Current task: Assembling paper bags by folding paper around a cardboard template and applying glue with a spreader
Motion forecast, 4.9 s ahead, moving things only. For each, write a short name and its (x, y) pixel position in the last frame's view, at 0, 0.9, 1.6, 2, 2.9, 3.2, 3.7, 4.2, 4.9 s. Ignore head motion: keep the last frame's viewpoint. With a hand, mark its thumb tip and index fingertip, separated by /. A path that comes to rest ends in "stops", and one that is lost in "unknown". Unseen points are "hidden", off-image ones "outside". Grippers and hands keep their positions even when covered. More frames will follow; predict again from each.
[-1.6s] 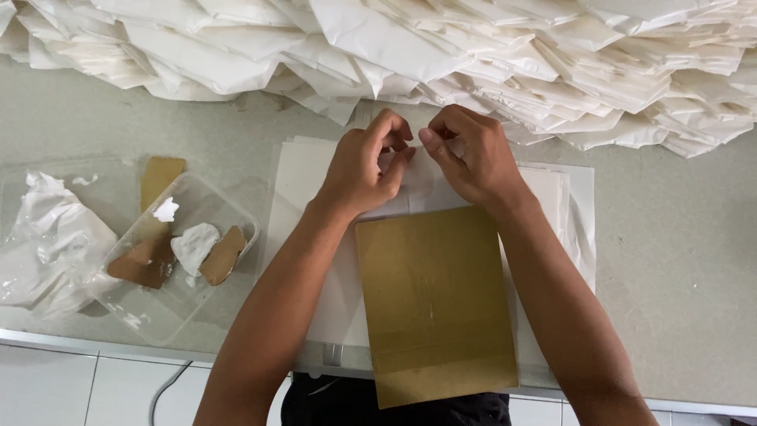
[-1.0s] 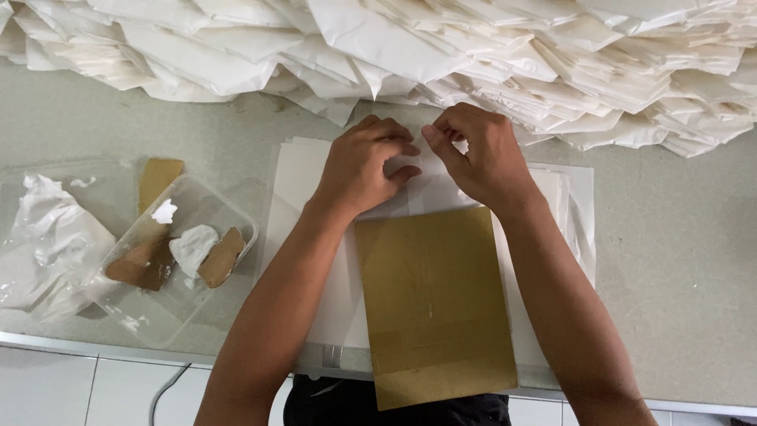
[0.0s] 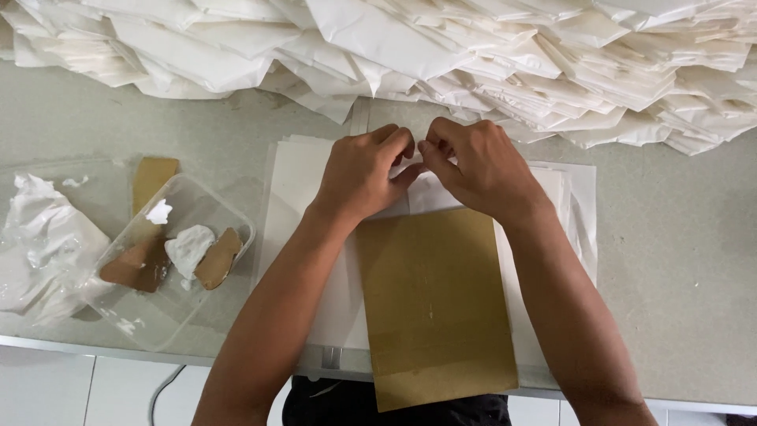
left hand: (418, 166)/(409, 157) (415, 171)/(413, 169) (417, 173)/(418, 154) (415, 173)/(418, 152) (417, 183)/(415, 166) (414, 173)/(413, 171) (414, 156)/(415, 158) (411, 156)/(412, 162) (416, 161)/(415, 164)
right hand: (425, 147)/(435, 159) (428, 184)/(430, 164) (431, 179)/(434, 167) (430, 179)/(429, 161) (426, 177)/(427, 176) (423, 167)/(427, 163) (435, 167)/(432, 171) (440, 153)/(437, 142) (437, 161)/(432, 145)

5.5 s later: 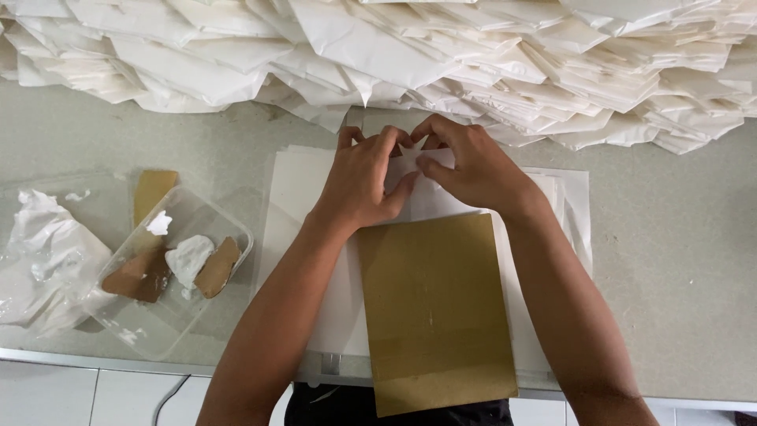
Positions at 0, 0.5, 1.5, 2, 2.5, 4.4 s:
white paper bag on brown cardboard template: (431, 280) (431, 281) (430, 284) (424, 279) (420, 223) (374, 235)
left hand: (414, 172)/(410, 152) (413, 191)/(418, 142) (403, 157)/(398, 147) (394, 148)/(392, 140) (281, 111)/(341, 103) (345, 142)/(361, 131)
right hand: (421, 163)/(413, 143) (445, 159)/(448, 136) (453, 215)/(465, 170) (446, 235)/(488, 165) (491, 160)/(500, 178) (427, 175)/(452, 128)

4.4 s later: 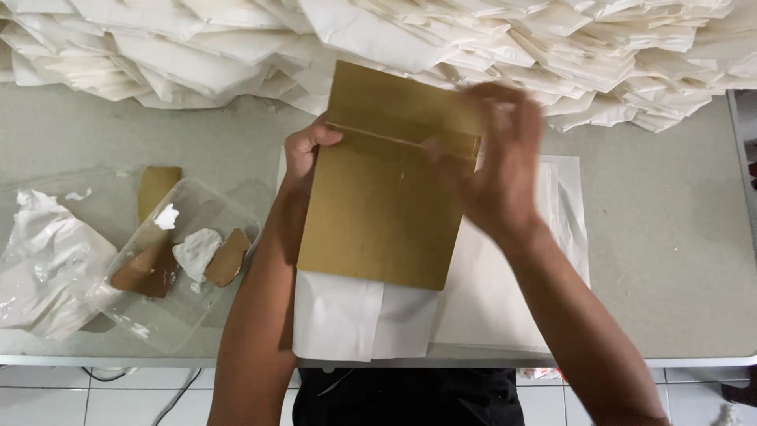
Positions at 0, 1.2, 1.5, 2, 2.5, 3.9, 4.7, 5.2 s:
white paper bag on brown cardboard template: (381, 215) (432, 204) (434, 235) (421, 248) (426, 246) (426, 242) stops
left hand: (347, 128)/(361, 118) (372, 143)/(378, 162) (386, 137)/(376, 154) (354, 105)/(353, 120) (366, 114)/(370, 107) (410, 173)/(407, 128) (419, 176)/(417, 170) (401, 158)/(397, 123)
right hand: (430, 153)/(453, 106) (337, 301)/(350, 270) (346, 331)/(371, 303) (366, 345)/(361, 326) (420, 119)/(416, 121) (411, 122)/(407, 110) (428, 129)/(423, 114) (432, 129)/(427, 110)

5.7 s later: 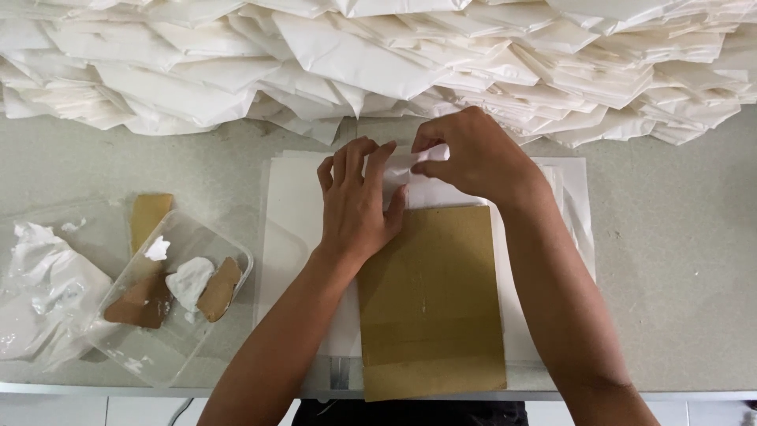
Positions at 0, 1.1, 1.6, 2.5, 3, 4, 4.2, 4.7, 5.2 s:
left hand: (399, 188)/(394, 147) (420, 240)/(415, 217) (418, 239)/(399, 228) (392, 228)/(410, 218) (369, 230)/(374, 185) (363, 201)/(363, 195) (362, 203)/(361, 195) (384, 223)/(385, 211) (394, 219)/(393, 215)
right hand: (422, 168)/(414, 152) (432, 206)/(428, 200) (433, 227)/(432, 230) (460, 209)/(463, 206) (464, 215)/(461, 188) (398, 197)/(415, 194) (399, 209)/(417, 209) (413, 187)/(428, 184) (402, 209)/(419, 215)

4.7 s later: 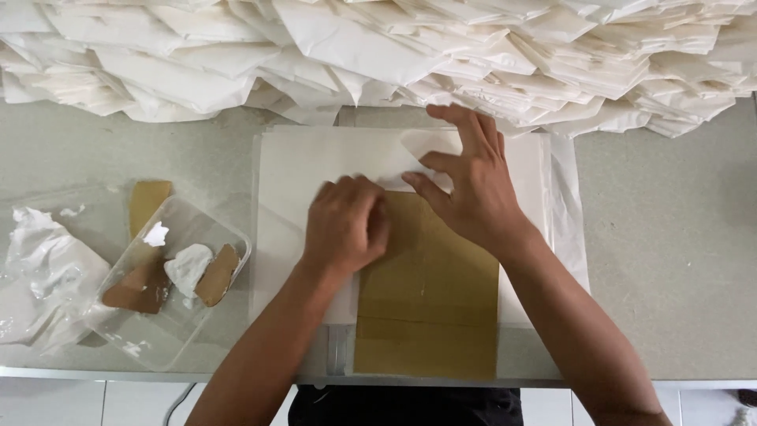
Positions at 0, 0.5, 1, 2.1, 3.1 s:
white paper bag on brown cardboard template: (427, 259) (424, 248) (423, 254) (433, 275) (429, 262)
left hand: (380, 212)/(380, 199) (389, 207)/(389, 204) (379, 202)/(383, 192) (394, 208)/(402, 206) (379, 201)/(388, 191)
right hand: (408, 174)/(423, 172) (398, 197)/(414, 203) (429, 216)/(445, 166) (458, 211)/(451, 216) (440, 177)/(446, 177)

